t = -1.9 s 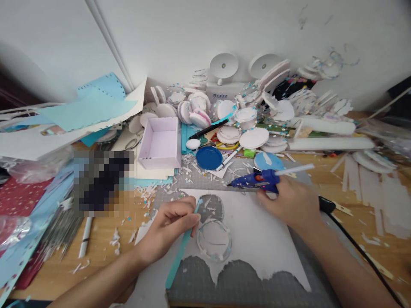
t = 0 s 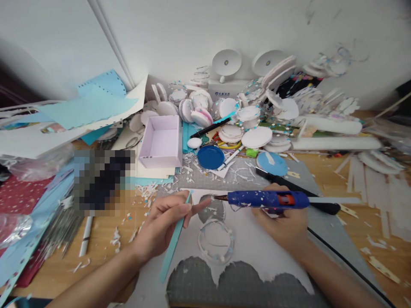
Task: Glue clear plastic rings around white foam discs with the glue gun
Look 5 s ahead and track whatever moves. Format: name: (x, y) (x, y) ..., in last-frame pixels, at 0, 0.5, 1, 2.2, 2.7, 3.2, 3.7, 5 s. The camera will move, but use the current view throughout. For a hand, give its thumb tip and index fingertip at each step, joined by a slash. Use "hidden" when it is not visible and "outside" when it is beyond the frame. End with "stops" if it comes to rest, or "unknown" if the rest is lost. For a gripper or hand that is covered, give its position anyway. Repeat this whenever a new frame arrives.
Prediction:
teal tweezers: (175, 239) (175, 245) (175, 240) (182, 247) (182, 250) (182, 250) (183, 249) (184, 241)
blue hot glue gun: (268, 200) (264, 196) (263, 198) (265, 206) (265, 206) (265, 207) (262, 207) (273, 178)
left hand: (191, 204)/(190, 231) (196, 214)/(191, 242) (189, 206)/(188, 234) (205, 219)/(183, 241) (205, 223)/(183, 241) (207, 222)/(183, 243) (206, 223)/(185, 244) (188, 200)/(189, 215)
right hand: (253, 199)/(261, 201) (252, 200)/(261, 210) (252, 202)/(256, 199) (253, 207)/(255, 204) (251, 207)/(255, 204) (251, 207)/(255, 203) (251, 204)/(256, 200) (195, 246)/(185, 232)

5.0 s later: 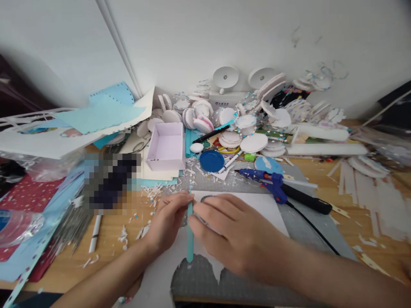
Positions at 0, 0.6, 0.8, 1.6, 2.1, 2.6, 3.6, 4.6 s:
teal tweezers: (191, 231) (289, 192) (268, 197) (260, 208) (260, 209) (257, 207) (263, 194) (253, 206)
white foam disc with decorated spiral rings: (218, 236) (218, 236) (218, 235) (219, 232) (220, 234) (220, 231) (215, 223) (202, 231)
left hand: (193, 197)/(194, 210) (206, 203)/(209, 217) (213, 217)/(208, 228) (212, 219)/(200, 231) (215, 220)/(201, 235) (215, 216)/(199, 232) (205, 203)/(193, 221) (193, 210)/(177, 226)
right hand: (202, 233)/(192, 223) (267, 188)/(269, 190) (259, 195)/(260, 197) (254, 207)/(253, 210) (252, 208)/(251, 210) (253, 207)/(251, 207) (258, 193)/(257, 192) (241, 206)/(252, 209)

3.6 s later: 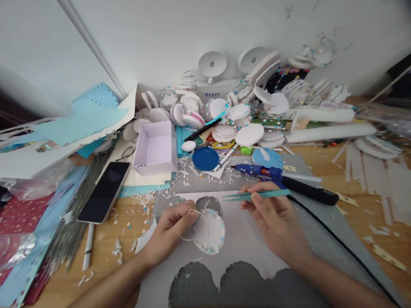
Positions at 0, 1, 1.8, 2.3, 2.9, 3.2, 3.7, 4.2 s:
teal tweezers: (258, 196) (249, 209) (243, 219) (232, 220) (236, 217) (231, 218) (236, 219) (253, 203)
white foam disc with decorated spiral rings: (208, 232) (191, 246) (185, 231) (175, 235) (177, 232) (176, 232) (177, 231) (205, 229)
left hand: (196, 210)/(185, 230) (179, 224)/(165, 241) (175, 213)/(161, 231) (162, 207)/(154, 226) (166, 204)/(158, 223) (165, 205)/(157, 222) (164, 205)/(158, 223) (198, 217)/(183, 234)
right hand: (253, 195)/(251, 193) (237, 209)/(248, 212) (228, 217)/(234, 222) (221, 220)/(225, 227) (224, 216)/(231, 219) (220, 219)/(226, 224) (224, 218)/(229, 225) (243, 203)/(254, 206)

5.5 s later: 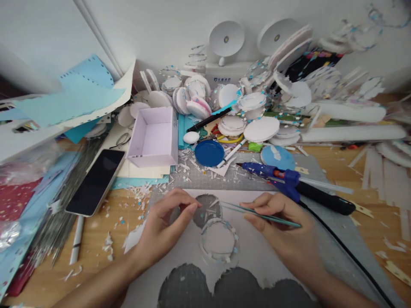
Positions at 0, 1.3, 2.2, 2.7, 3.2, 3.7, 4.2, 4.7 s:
teal tweezers: (262, 216) (240, 221) (239, 224) (242, 218) (242, 218) (248, 226) (244, 222) (269, 219)
white foam disc with decorated spiral rings: (218, 241) (218, 241) (221, 250) stops
left hand: (196, 207)/(202, 213) (188, 204)/(197, 206) (188, 204)/(198, 207) (203, 221)/(210, 215) (199, 215)/(203, 223) (200, 216)/(203, 223) (204, 218)/(205, 227) (210, 219)/(218, 232)
right hand: (245, 215)/(259, 220) (225, 220)/(233, 225) (225, 223)/(231, 229) (235, 219)/(246, 219) (236, 220)/(246, 220) (232, 225)/(246, 227) (238, 222)/(252, 224) (252, 221)/(267, 226)

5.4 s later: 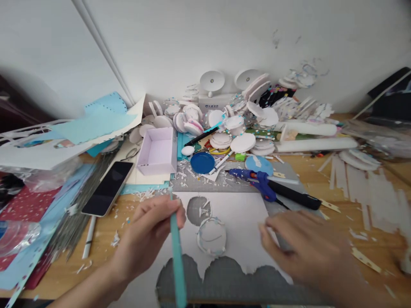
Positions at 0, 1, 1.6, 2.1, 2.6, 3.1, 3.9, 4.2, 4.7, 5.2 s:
teal tweezers: (177, 248) (177, 227) (179, 223) (184, 217) (178, 234) (181, 237) (180, 239) stops
blue hot glue gun: (256, 180) (246, 189) (247, 193) (263, 187) (258, 200) (257, 201) (256, 203) stops
left hand: (180, 200)/(183, 229) (194, 201)/(183, 223) (193, 197)/(185, 217) (192, 196)/(190, 218) (197, 206)/(184, 234) (203, 212)/(187, 239) (203, 214)/(185, 239) (202, 216)/(185, 240) stops
right hand: (261, 227)/(264, 230) (246, 192)/(254, 187) (249, 195)/(254, 190) (251, 192)/(260, 205) (246, 203)/(251, 199) (246, 205)/(251, 205) (245, 207)/(253, 215) stops

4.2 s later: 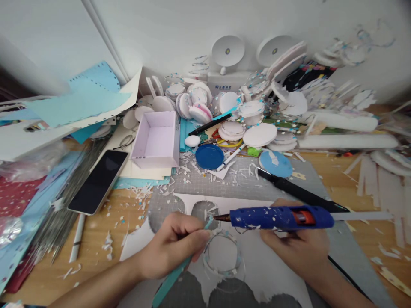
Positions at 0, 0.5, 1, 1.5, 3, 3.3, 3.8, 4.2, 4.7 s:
teal tweezers: (182, 263) (182, 263) (183, 264) (185, 259) (251, 298) (329, 279) (282, 221) (268, 219) (266, 225)
blue hot glue gun: (281, 218) (281, 218) (281, 219) (293, 194) (286, 196) stops
left hand: (211, 230)/(189, 261) (212, 231)/(189, 262) (212, 232)/(189, 262) (208, 227)/(191, 262) (236, 214)/(210, 244) (231, 207)/(221, 244) (223, 241)/(212, 257) (226, 237)/(209, 257) (222, 238)/(223, 248)
right hand: (264, 218)/(271, 223) (265, 218)/(273, 227) (262, 218)/(271, 224) (274, 199)/(283, 203) (259, 294)/(222, 253) (275, 237)/(267, 242) (261, 217)/(263, 221) (252, 219)/(255, 221) (248, 225)/(251, 227)

